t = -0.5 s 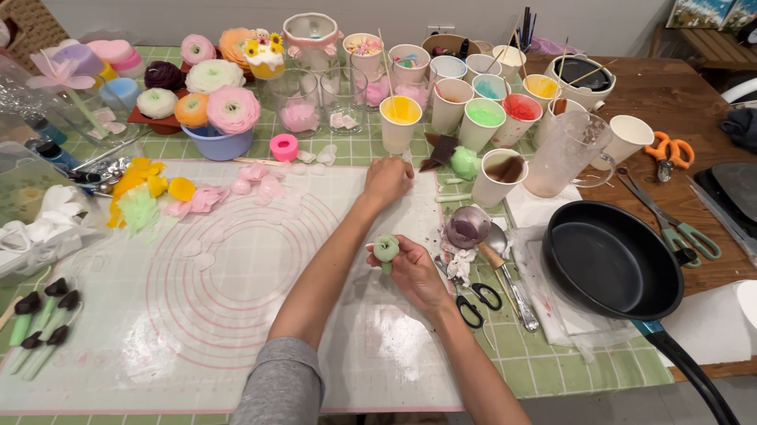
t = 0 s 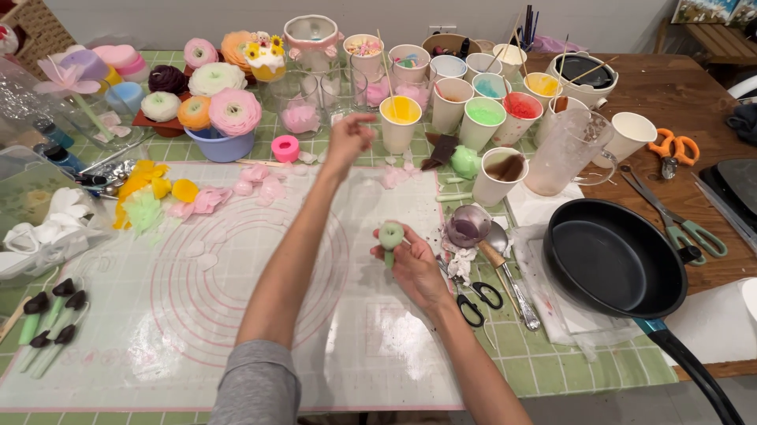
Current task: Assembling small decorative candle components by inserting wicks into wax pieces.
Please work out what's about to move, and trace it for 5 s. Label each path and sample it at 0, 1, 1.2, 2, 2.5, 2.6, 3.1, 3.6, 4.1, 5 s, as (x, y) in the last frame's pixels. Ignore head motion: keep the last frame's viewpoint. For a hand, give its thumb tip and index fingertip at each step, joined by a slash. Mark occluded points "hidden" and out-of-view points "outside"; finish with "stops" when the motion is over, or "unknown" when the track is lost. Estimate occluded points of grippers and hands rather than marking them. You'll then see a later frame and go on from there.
green wax flower bud with wick: (390, 234) (416, 215) (415, 213) (408, 208) (404, 219) (400, 225) (368, 248) (365, 249) (361, 246) (371, 240)
small pale pink wax petal: hidden hidden hidden hidden hidden hidden (348, 240) (351, 242) (348, 239) (361, 232)
left hand: (369, 134)/(375, 121) (598, 243)/(599, 239) (593, 239)/(595, 235) (576, 230)/(575, 235) (461, 134)/(464, 121) (376, 148)/(373, 141) (346, 230)/(348, 227) (350, 239)/(355, 232) (346, 240)/(353, 234) (353, 235)/(360, 223)
right hand: (397, 248)/(385, 226) (414, 227)/(416, 209) (413, 227)/(419, 208) (406, 222)/(409, 203) (400, 232)/(408, 210) (396, 239)/(402, 215) (367, 266)/(371, 223) (365, 265)/(365, 229) (363, 259)/(361, 228) (367, 248)/(371, 225)

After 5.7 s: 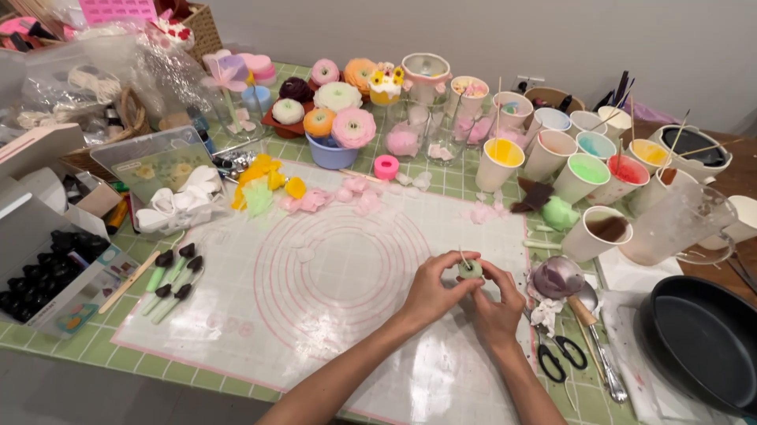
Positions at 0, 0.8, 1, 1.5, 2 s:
left hand: (479, 285)/(477, 257) (480, 291)/(475, 258) (485, 295)/(476, 253) (481, 290)/(473, 252) (468, 291)/(463, 243)

